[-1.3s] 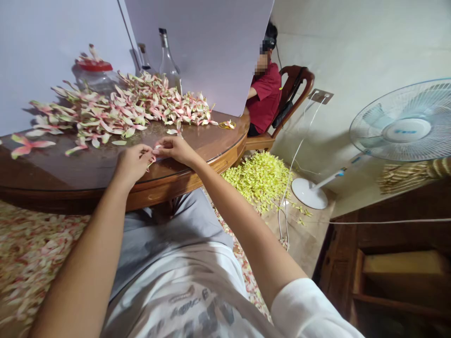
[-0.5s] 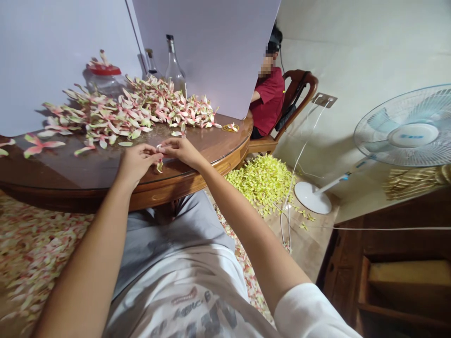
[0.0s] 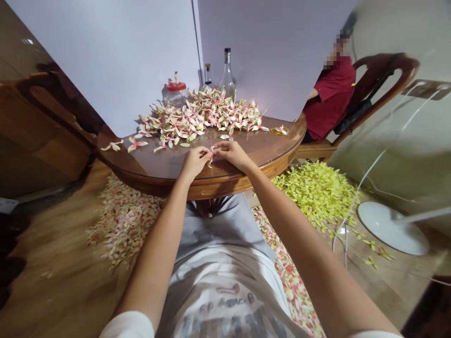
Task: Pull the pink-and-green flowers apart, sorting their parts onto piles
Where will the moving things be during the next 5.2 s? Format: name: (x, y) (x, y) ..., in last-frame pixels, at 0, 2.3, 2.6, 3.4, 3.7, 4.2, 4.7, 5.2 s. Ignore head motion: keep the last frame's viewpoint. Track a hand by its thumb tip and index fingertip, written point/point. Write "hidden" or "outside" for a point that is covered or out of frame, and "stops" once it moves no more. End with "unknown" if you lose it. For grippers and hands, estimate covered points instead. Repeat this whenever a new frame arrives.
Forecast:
pink-and-white flower piece: (227, 136) (227, 136) (227, 136) (237, 141) (287, 215) hidden hidden hidden
pink-and-green three-petal flower: (161, 146) (161, 146) (161, 146) (161, 146) (161, 146) (169, 145) (182, 143) (257, 223)
left hand: (213, 154)/(212, 156) (166, 281)/(174, 291) (196, 220)/(176, 239) (193, 221)/(182, 239) (184, 209)/(175, 227) (162, 143)/(159, 144) (178, 148)/(181, 151) (249, 237)/(256, 231)
right hand: (214, 154)/(213, 150) (244, 212)/(237, 198) (260, 164)/(258, 154) (238, 132)/(242, 136) (288, 215)/(289, 217) (258, 219)/(256, 210) (248, 226)/(243, 209) (282, 204)/(254, 205)

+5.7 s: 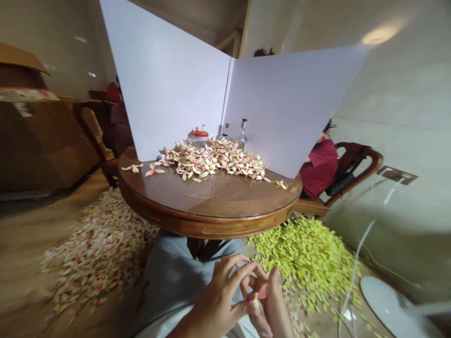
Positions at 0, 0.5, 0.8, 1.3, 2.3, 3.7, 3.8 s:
pink-and-green three-petal flower: (256, 296) (243, 311) (245, 290) (245, 278) (244, 289) (246, 294) (245, 294)
left hand: (266, 319)/(266, 277) (246, 326)/(243, 306) (236, 300)/(240, 297) (233, 287)/(237, 294) (234, 291)/(237, 307) (241, 289)/(235, 302) (241, 294)/(239, 302)
right hand: (285, 273)/(260, 279) (260, 281)/(242, 282) (245, 287)/(235, 283) (248, 286)/(240, 285) (251, 292)/(243, 313) (262, 270)/(248, 281) (262, 272)/(247, 280)

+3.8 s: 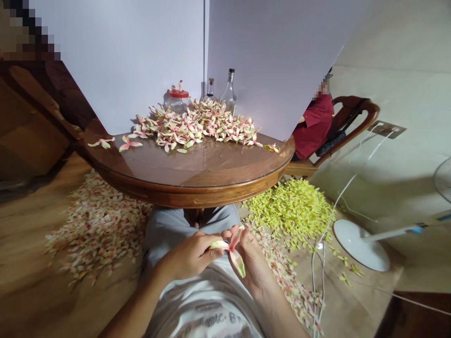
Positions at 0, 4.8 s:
left hand: (226, 251)/(226, 255) (206, 117)/(210, 111)
right hand: (244, 229)/(231, 237) (211, 118)/(210, 120)

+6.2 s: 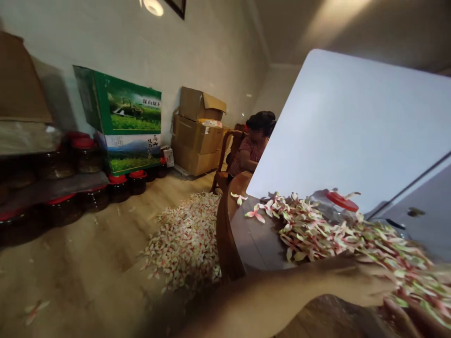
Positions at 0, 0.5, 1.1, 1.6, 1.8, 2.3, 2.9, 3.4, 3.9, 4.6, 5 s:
stack of pink-and-green flower layers: (398, 293) (406, 306) (421, 320) (423, 316) (424, 314) (389, 304) (398, 308) (397, 307) (402, 306) outside (444, 318)
three-petal flower layer: hidden hidden (343, 244) (401, 319) outside stops
three-petal flower layer: hidden hidden hidden hidden hidden hidden hidden hidden hidden (353, 237) outside
left hand: (385, 288)/(391, 289) (402, 306)/(398, 297) (339, 239)/(342, 243) (409, 300)/(401, 306) (419, 309)/(422, 305) (390, 304)/(399, 309) (397, 303)/(404, 308) (380, 275)/(385, 283) (394, 292)/(403, 300) (343, 230)/(349, 234) outside

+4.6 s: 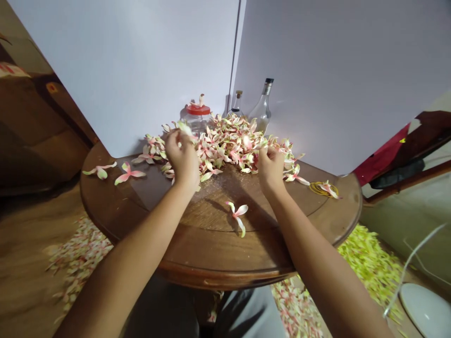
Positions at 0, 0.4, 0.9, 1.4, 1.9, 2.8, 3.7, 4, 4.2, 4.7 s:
stack of pink-and-green flower layers: (261, 146) (244, 150) (233, 161) (232, 162) (232, 156) (241, 151) (229, 159) stops
three-petal flower layer: (186, 132) (237, 188) (232, 203) stops
left hand: (184, 132)/(191, 132) (239, 171)/(241, 174) (226, 156)/(231, 154) (233, 156)/(232, 154) (226, 152)/(228, 154) (235, 156)/(238, 155) (232, 155)/(231, 153) (230, 154)/(231, 154) (233, 155)/(229, 155) (234, 154)/(229, 155)
right hand: (258, 148)/(262, 160) (250, 146)/(251, 161) (233, 155)/(237, 173) (232, 155)/(235, 170) (234, 157)/(238, 169) (247, 148)/(250, 162) (232, 156)/(234, 169) stops

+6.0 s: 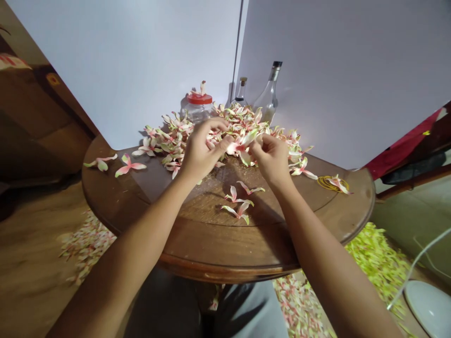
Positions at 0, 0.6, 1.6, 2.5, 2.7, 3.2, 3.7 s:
stack of pink-and-green flower layers: (242, 147) (236, 148) (231, 155) (254, 137) (242, 144) (233, 152) (254, 142)
three-petal flower layer: hidden (196, 116) (233, 202) stops
three-petal flower layer: hidden hidden hidden (204, 131) (260, 217) stops
left hand: (233, 138)/(231, 134) (199, 117)/(203, 123) (236, 148)/(230, 146) (200, 117)/(204, 128) (235, 140)/(237, 144) (239, 153)/(232, 150) (239, 159)/(239, 158)
right hand: (251, 144)/(261, 156) (244, 153)/(249, 162) (232, 147)/(235, 160) (261, 135)/(267, 151) (251, 137)/(260, 153) (233, 147)/(243, 162) (257, 131)/(253, 144)

